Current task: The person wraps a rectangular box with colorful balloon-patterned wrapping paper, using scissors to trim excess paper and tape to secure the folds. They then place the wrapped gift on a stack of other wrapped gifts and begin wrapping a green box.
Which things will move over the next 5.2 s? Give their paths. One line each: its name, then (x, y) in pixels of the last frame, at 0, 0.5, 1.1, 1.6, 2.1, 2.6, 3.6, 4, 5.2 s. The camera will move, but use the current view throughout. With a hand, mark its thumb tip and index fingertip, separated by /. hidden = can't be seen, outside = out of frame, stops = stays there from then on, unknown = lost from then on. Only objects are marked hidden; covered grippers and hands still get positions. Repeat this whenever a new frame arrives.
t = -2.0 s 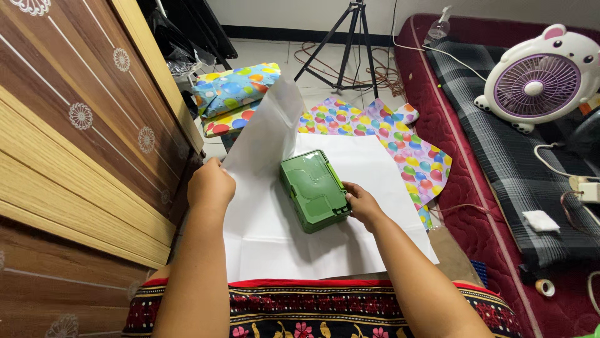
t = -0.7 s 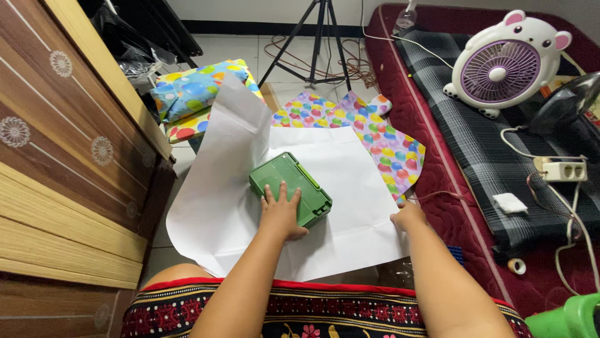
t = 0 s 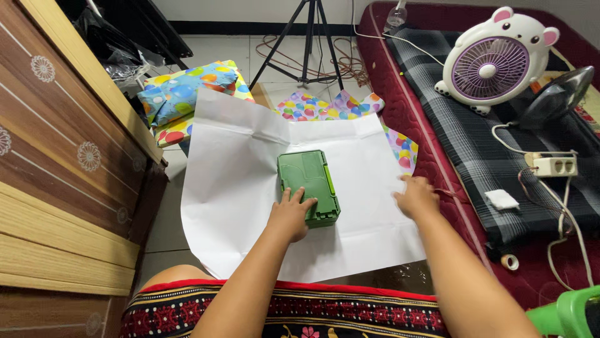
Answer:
green plastic lunch box: (307, 186) (308, 190) (303, 192) (309, 189) (314, 187) (305, 187) (302, 187) (314, 186) (290, 189)
yellow-green balloon wrapping paper sheet with white back: (300, 197) (300, 203) (303, 202) (332, 201) (324, 204) (322, 211) (327, 208) (325, 212) (303, 205)
left hand: (300, 226)/(313, 200) (207, 200)/(166, 190) (227, 179)/(220, 181) (327, 161)/(321, 161) (267, 182)/(260, 178) (262, 183)/(286, 180) (249, 140)/(278, 140) (267, 136)/(274, 137) (205, 171)/(202, 175)
right hand: (392, 197)/(400, 179) (320, 206)/(332, 170) (318, 206)/(326, 171) (327, 198)/(334, 174) (325, 190)/(329, 178) (324, 199)/(329, 178) (322, 198)/(328, 177) (322, 200)/(329, 181) (313, 206)/(318, 198)

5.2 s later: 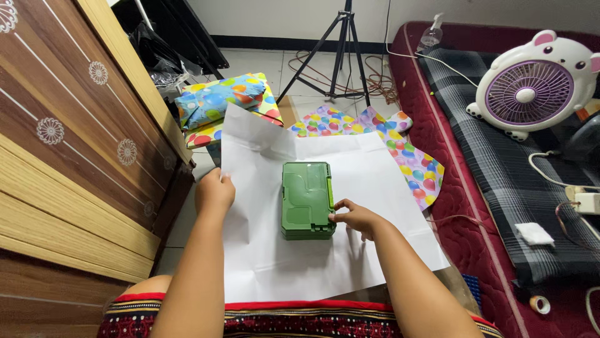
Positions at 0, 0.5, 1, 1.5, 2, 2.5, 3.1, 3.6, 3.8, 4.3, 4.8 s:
green plastic lunch box: (307, 199) (310, 200) (310, 200) (337, 203) (335, 205) (326, 213) (318, 209) (312, 208) (312, 209) (312, 209) (309, 202)
yellow-green balloon wrapping paper sheet with white back: (319, 216) (317, 217) (319, 214) (344, 219) (339, 218) (336, 220) (336, 221) (340, 222) (344, 222) (346, 222) (338, 219)
left hand: (227, 176)/(224, 179) (228, 173)/(225, 175) (230, 183)/(218, 181) (246, 180)/(239, 171) (243, 194)/(238, 178) (246, 199)/(235, 195) (241, 205)/(237, 204) (243, 195)/(241, 194) (262, 198)/(258, 196) (269, 195)/(257, 200) (256, 219)/(248, 222)
right hand: (328, 218)/(334, 210) (404, 211)/(436, 200) (415, 221)/(427, 218) (446, 215)/(460, 208) (342, 209)/(358, 184) (333, 210)/(348, 200) (325, 198)/(344, 201) (324, 200)/(335, 202) (324, 201)/(335, 202) (323, 201)/(336, 203) (296, 227)/(295, 224)

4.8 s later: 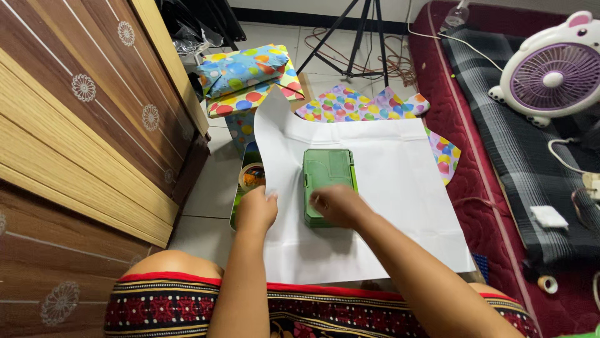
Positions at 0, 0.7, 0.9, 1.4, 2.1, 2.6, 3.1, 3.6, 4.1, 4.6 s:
green plastic lunch box: (329, 180) (326, 187) (336, 186) (346, 178) (340, 180) (343, 160) (343, 160) (343, 160) (344, 181) (348, 179)
yellow-green balloon wrapping paper sheet with white back: (356, 199) (368, 199) (377, 199) (379, 197) (372, 199) (371, 199) (357, 192) (357, 193) (364, 198) (365, 196)
left hand: (275, 195)/(266, 197) (304, 187)/(298, 183) (329, 185)/(326, 180) (328, 182)/(324, 177) (316, 165)/(309, 158) (336, 180)/(315, 163) (333, 179)/(311, 161) (326, 181)/(307, 168) (308, 152)/(308, 152) (318, 130)/(313, 127)
right hand: (315, 204)/(314, 201) (328, 201)/(329, 183) (339, 204)/(356, 167) (339, 208)/(356, 183) (338, 205)/(352, 177) (354, 160)/(350, 165) (309, 119)/(315, 127) (349, 140)/(355, 141) (352, 166)/(347, 173) (356, 168)/(352, 170)

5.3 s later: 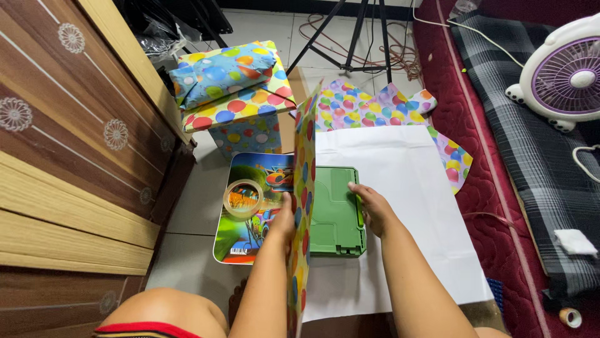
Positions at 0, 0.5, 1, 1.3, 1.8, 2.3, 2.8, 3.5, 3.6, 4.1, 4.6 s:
green plastic lunch box: (336, 210) (342, 213) (341, 186) (343, 184) (341, 177) (338, 168) (338, 168) (338, 168) (349, 199) (354, 201) (363, 222)
yellow-green balloon wrapping paper sheet with white back: (366, 223) (370, 224) (371, 225) (376, 225) (371, 224) (368, 201) (372, 197) (375, 218) (377, 222) (368, 226) (371, 219)
left hand: (284, 194)/(295, 204) (301, 180)/(292, 176) (316, 189)/(296, 176) (328, 191)/(304, 175) (335, 191)/(308, 177) (329, 193)/(308, 176) (324, 194)/(303, 177) (291, 168)/(309, 164) (294, 165)/(311, 162) (310, 156)/(308, 147) (334, 175)/(307, 159)
right hand: (350, 184)/(349, 187) (341, 197)/(349, 183) (344, 192)/(346, 183) (358, 191)/(342, 206) (340, 158)/(339, 145) (305, 136)/(303, 119) (314, 132)/(312, 128) (365, 163)/(361, 169) (357, 170)/(356, 170) (352, 170)/(351, 166) (351, 175)/(346, 168)

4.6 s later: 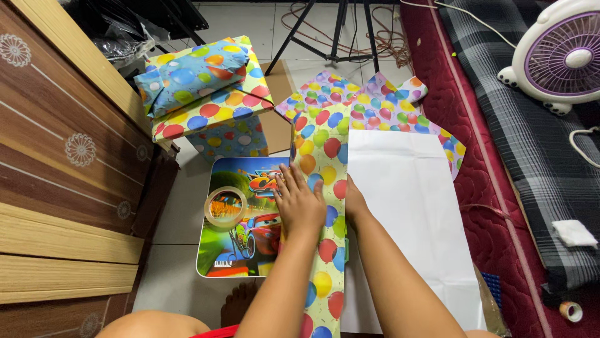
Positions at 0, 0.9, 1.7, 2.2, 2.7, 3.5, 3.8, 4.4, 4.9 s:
green plastic lunch box: (347, 239) hidden hidden hidden hidden (365, 289) (364, 286) hidden hidden
left hand: (319, 181)/(290, 164) (308, 197)/(282, 196) (312, 202)/(286, 184) (317, 221)/(277, 203) (334, 245)/(275, 218) (306, 229)/(278, 210) (310, 231)/(277, 212) (332, 234)/(295, 201) (346, 231)/(322, 195)
right hand: (339, 177)/(334, 170) (351, 181)/(344, 185) (332, 218)/(336, 204) (329, 214)/(334, 199) (329, 214)/(334, 200) (343, 265)/(345, 201) (334, 256)/(343, 201) (334, 256)/(341, 201) (351, 202)/(343, 208)

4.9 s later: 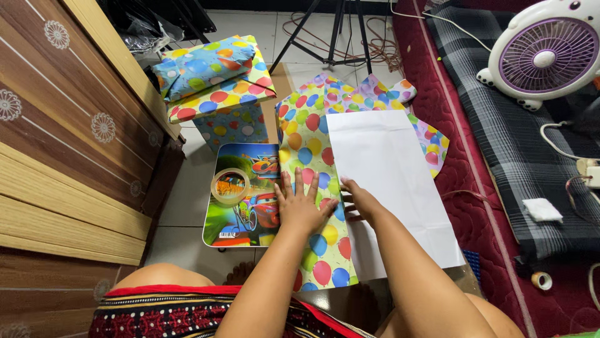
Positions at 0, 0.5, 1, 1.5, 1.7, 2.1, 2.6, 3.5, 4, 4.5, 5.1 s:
yellow-green balloon wrapping paper sheet with white back: (347, 194) (346, 194) (346, 195) (346, 198) (346, 198) (349, 194) (348, 194) (348, 189) (339, 184) stops
clear tape roll: (231, 186) (231, 186) (231, 186) (231, 186) (231, 186) (228, 186) (241, 154) (305, 156) (298, 152) stops
left hand: (336, 202)/(316, 172) (333, 202)/(318, 165) (330, 217)/(323, 154) (336, 217)/(325, 154) (337, 211)/(315, 163) (263, 189)/(252, 180) (255, 168)/(249, 164) (303, 169)/(305, 166) stops
right hand: (340, 179)/(334, 188) (328, 179)/(333, 189) (326, 183)/(334, 193) (327, 187)/(337, 195) (328, 186)/(336, 195) (328, 183)/(337, 192) (327, 184)/(336, 193) (253, 217)/(251, 209) (263, 227)/(262, 212) (266, 216)/(265, 213) (240, 210)/(222, 197)

